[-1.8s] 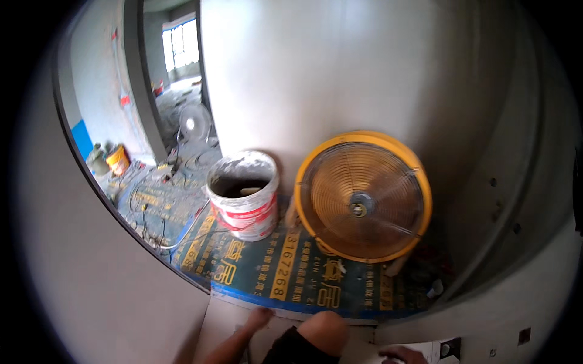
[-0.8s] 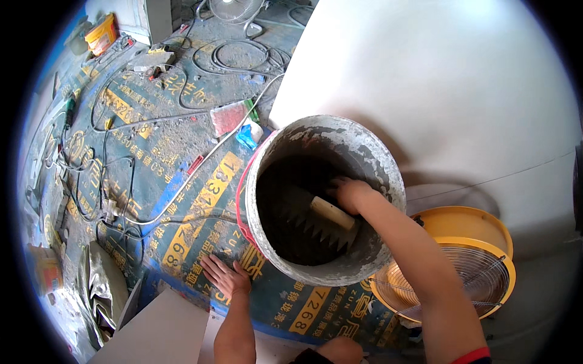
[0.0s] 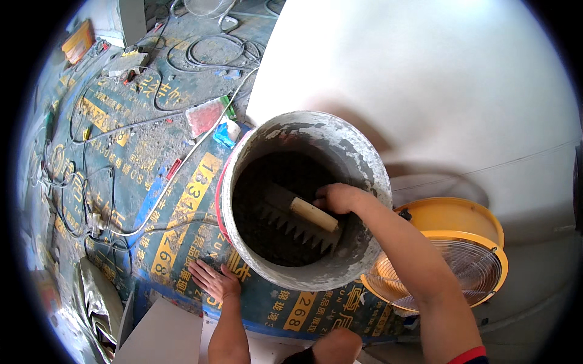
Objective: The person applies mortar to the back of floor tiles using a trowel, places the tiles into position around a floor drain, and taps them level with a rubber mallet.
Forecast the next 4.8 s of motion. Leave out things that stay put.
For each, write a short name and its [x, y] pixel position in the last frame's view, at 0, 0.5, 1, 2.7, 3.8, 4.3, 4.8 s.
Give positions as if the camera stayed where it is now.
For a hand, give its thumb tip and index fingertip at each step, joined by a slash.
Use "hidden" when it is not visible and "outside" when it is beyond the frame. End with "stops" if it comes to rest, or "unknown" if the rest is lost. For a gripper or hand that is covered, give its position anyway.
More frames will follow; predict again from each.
left hand: [220, 266]/[196, 260] [219, 264]/[195, 259] [215, 263]/[190, 260] [408, 313]/[402, 303] [308, 337]/[296, 327] [293, 341]/[282, 330] [277, 346]/[266, 335]
right hand: [314, 204]/[317, 197] [354, 134]/[344, 140] [356, 146]/[360, 169] [390, 343]/[386, 339] [385, 337]/[384, 337] [380, 333]/[380, 333] [390, 341]/[388, 341]

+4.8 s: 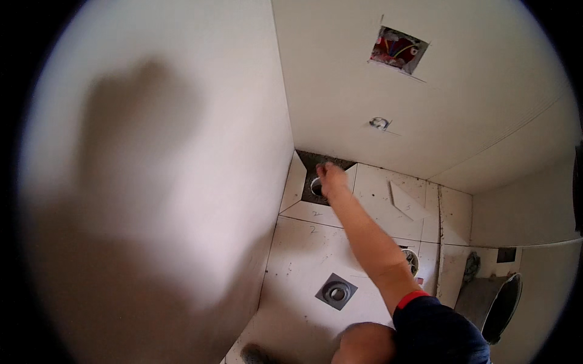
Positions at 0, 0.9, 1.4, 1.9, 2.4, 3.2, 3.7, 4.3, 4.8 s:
green-handled trowel: [486, 355] [486, 355] [486, 355] [486, 355] [486, 355] [486, 355] [486, 355] [486, 355] [504, 331]
left hand: outside outside [258, 355]/[271, 350] [329, 326]/[333, 317] [400, 274]/[402, 264] [405, 287]/[416, 277] [401, 287]/[421, 281] [384, 199]/[399, 181] [379, 198]/[392, 175]
right hand: [320, 168]/[324, 170] [312, 185]/[323, 161] [330, 294]/[319, 280] [359, 317]/[353, 308] [400, 345]/[398, 333] [404, 351]/[393, 350] [398, 358]/[387, 356] [469, 357]/[485, 349] [490, 346]/[489, 347]

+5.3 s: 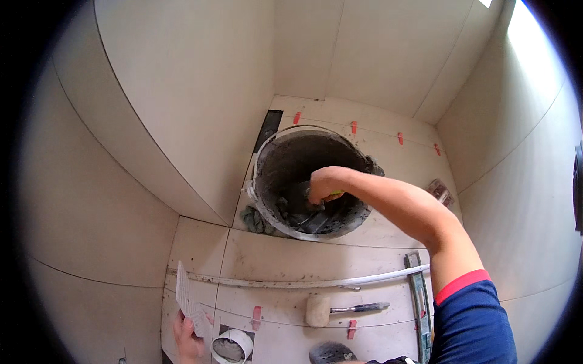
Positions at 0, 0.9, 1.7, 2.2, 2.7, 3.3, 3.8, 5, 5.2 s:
trapezoid white tile piece: [187, 298] [227, 300] [208, 304] [208, 302] [186, 307] [234, 326] [261, 297] [262, 329] [275, 306]
green-handled trowel: [314, 197] [335, 217] [288, 275] [281, 290] [322, 287] [297, 278] [358, 238] [328, 295] [318, 322]
left hand: [186, 320]/[193, 308] [208, 303]/[220, 285] [186, 293]/[199, 278] [192, 296]/[203, 284] [170, 306]/[177, 291] [219, 317]/[230, 294] [236, 294]/[258, 279] [247, 309]/[275, 299] [276, 318]/[285, 304]
right hand: [319, 203]/[328, 202] [387, 241]/[377, 239] [334, 291]/[325, 282] [309, 319]/[301, 299] [344, 317]/[341, 302] [342, 304]/[357, 299] [387, 236]/[383, 251] [388, 323]/[398, 303] [380, 336]/[376, 314]

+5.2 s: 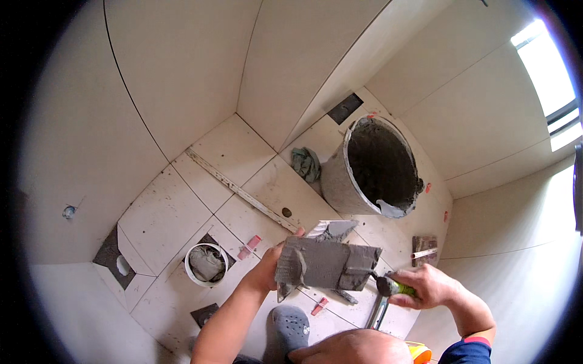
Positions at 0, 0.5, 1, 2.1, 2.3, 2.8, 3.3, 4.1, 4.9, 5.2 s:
trapezoid white tile piece: [319, 238] [317, 271] [284, 228] [274, 226] [288, 235] [246, 254] [133, 245] [111, 236] [113, 233] [114, 232]
green-handled trowel: [351, 270] [389, 206] [348, 256] [340, 252] [368, 218] [433, 222] [420, 229] stops
left hand: [304, 252]/[312, 245] [308, 247]/[325, 259] [264, 203]/[291, 202] [250, 204]/[280, 202] [263, 211]/[297, 214] [245, 226]/[264, 249] [137, 252]/[133, 244] [120, 244]/[108, 225] [120, 237]/[111, 222] [121, 237]/[111, 222]
right hand: [392, 304]/[393, 285] [416, 248]/[422, 245] [401, 273]/[381, 288] [367, 295]/[375, 287] [386, 265]/[391, 263] [441, 232]/[440, 221] [363, 272]/[361, 259] [347, 302]/[345, 292] [340, 307]/[338, 298] [336, 308]/[336, 300]

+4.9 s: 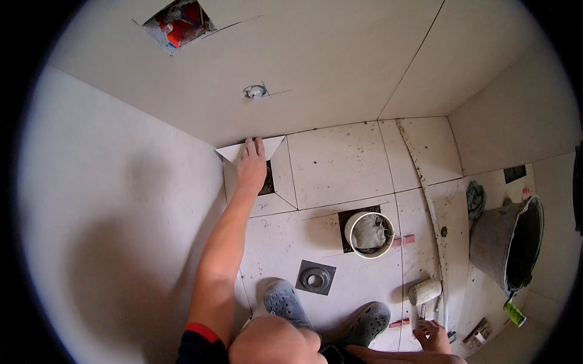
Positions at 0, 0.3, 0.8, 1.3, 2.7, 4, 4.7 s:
white rubber mallet: [424, 292] [424, 292] [424, 292] [427, 294] [309, 135] [312, 145] [296, 157]
left hand: [257, 158]/[255, 138] [258, 158]/[256, 139] [262, 160]/[261, 143] [262, 169]/[263, 149] [256, 165]/[242, 157] [256, 165]/[243, 157] [262, 171]/[250, 161]
right hand: [416, 333]/[420, 324] [415, 333]/[418, 325] [413, 331]/[416, 323] [421, 317]/[425, 313] [259, 143]/[255, 141] [266, 150]/[261, 150] [253, 155]/[247, 154]

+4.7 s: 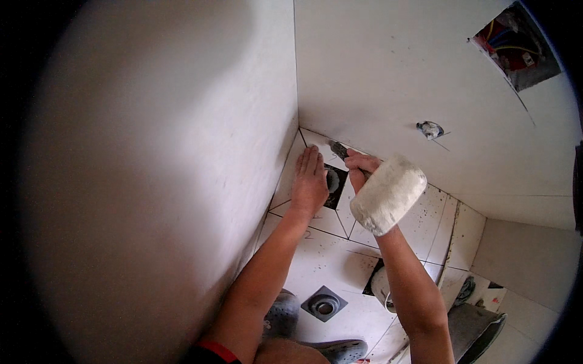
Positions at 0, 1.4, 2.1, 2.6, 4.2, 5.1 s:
trapezoid white tile piece: [346, 207] [346, 207] [346, 207] [346, 207] [349, 192] [400, 258]
white rubber mallet: [387, 195] [395, 215] [334, 248] [336, 241] [404, 345] [386, 351]
left hand: [325, 173]/[319, 155] [321, 179]/[315, 157] [323, 187]/[313, 158] [321, 181]/[310, 158] [341, 184]/[331, 188] [409, 235]/[409, 248]
right hand: [353, 168]/[352, 166] [354, 183]/[353, 179] [321, 213]/[324, 201] [328, 207]/[328, 197] [391, 352]/[389, 358] outside

